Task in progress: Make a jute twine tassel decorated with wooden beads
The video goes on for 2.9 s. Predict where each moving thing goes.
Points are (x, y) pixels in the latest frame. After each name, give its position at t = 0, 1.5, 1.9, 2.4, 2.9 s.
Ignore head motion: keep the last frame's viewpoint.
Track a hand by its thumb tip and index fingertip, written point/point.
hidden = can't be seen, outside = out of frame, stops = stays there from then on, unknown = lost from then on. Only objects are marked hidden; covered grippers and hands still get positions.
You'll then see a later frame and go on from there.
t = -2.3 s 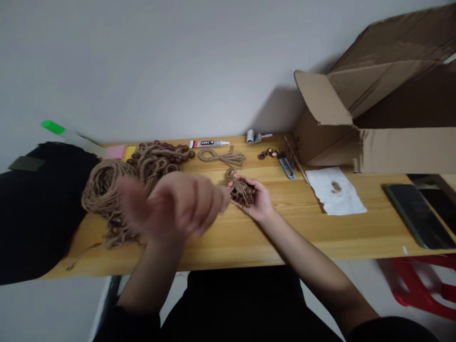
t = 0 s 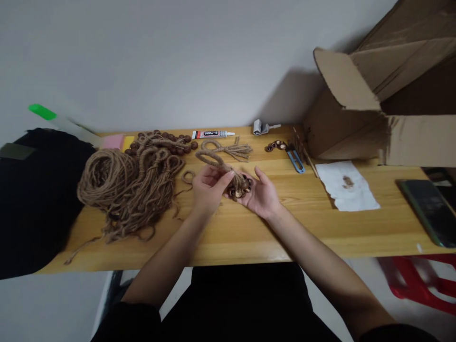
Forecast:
jute tassel with wooden beads: (237, 182) (238, 186) (238, 185) (239, 185) (246, 191)
left hand: (234, 172)/(227, 169) (236, 169)/(228, 168) (234, 169)/(226, 168) (238, 172)/(230, 169) (248, 181)/(239, 177)
right hand: (251, 170)/(237, 172) (242, 177)/(233, 176) (244, 175)/(233, 175) stops

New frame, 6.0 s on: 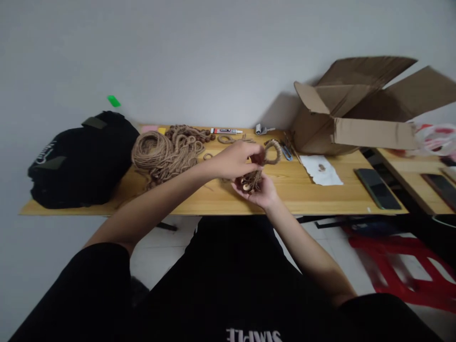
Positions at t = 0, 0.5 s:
left hand: (258, 169)/(263, 168) (251, 169)/(251, 164)

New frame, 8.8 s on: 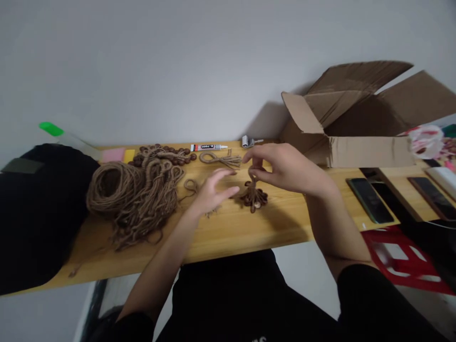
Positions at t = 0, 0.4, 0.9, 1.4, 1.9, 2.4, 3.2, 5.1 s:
jute tassel with wooden beads: (254, 194) (236, 180) (245, 176) (245, 182) (252, 180) (254, 178) (248, 181) (250, 179)
left hand: (239, 185)/(237, 174) (240, 175)/(240, 166) (230, 167)/(251, 169) (234, 170)/(254, 174) (242, 168)/(261, 170) (244, 169)/(259, 169) (246, 171)/(259, 171) (241, 170)/(258, 170)
right hand: (256, 170)/(246, 168) (254, 159)/(245, 153) (259, 148)/(248, 140) (259, 151)/(249, 149) (272, 156)/(263, 154) (273, 154)/(265, 155) (265, 157)/(258, 154) (266, 155)/(263, 157)

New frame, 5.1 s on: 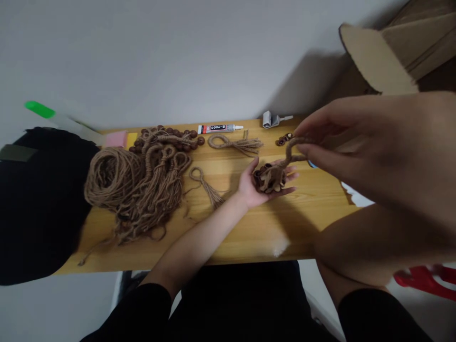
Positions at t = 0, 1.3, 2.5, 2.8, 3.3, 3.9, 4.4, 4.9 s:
left hand: (259, 159)/(283, 160) (264, 163)/(284, 163) (266, 164)/(287, 165) (265, 163)/(288, 163) (267, 165)/(292, 165) stops

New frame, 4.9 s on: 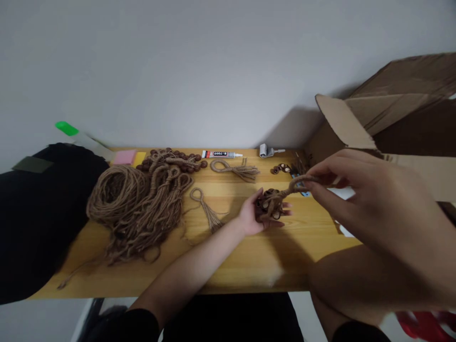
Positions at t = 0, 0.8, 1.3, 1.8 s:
right hand: (311, 180)/(305, 186) (299, 187)/(297, 193) (304, 186)/(297, 191) (298, 188)/(294, 193)

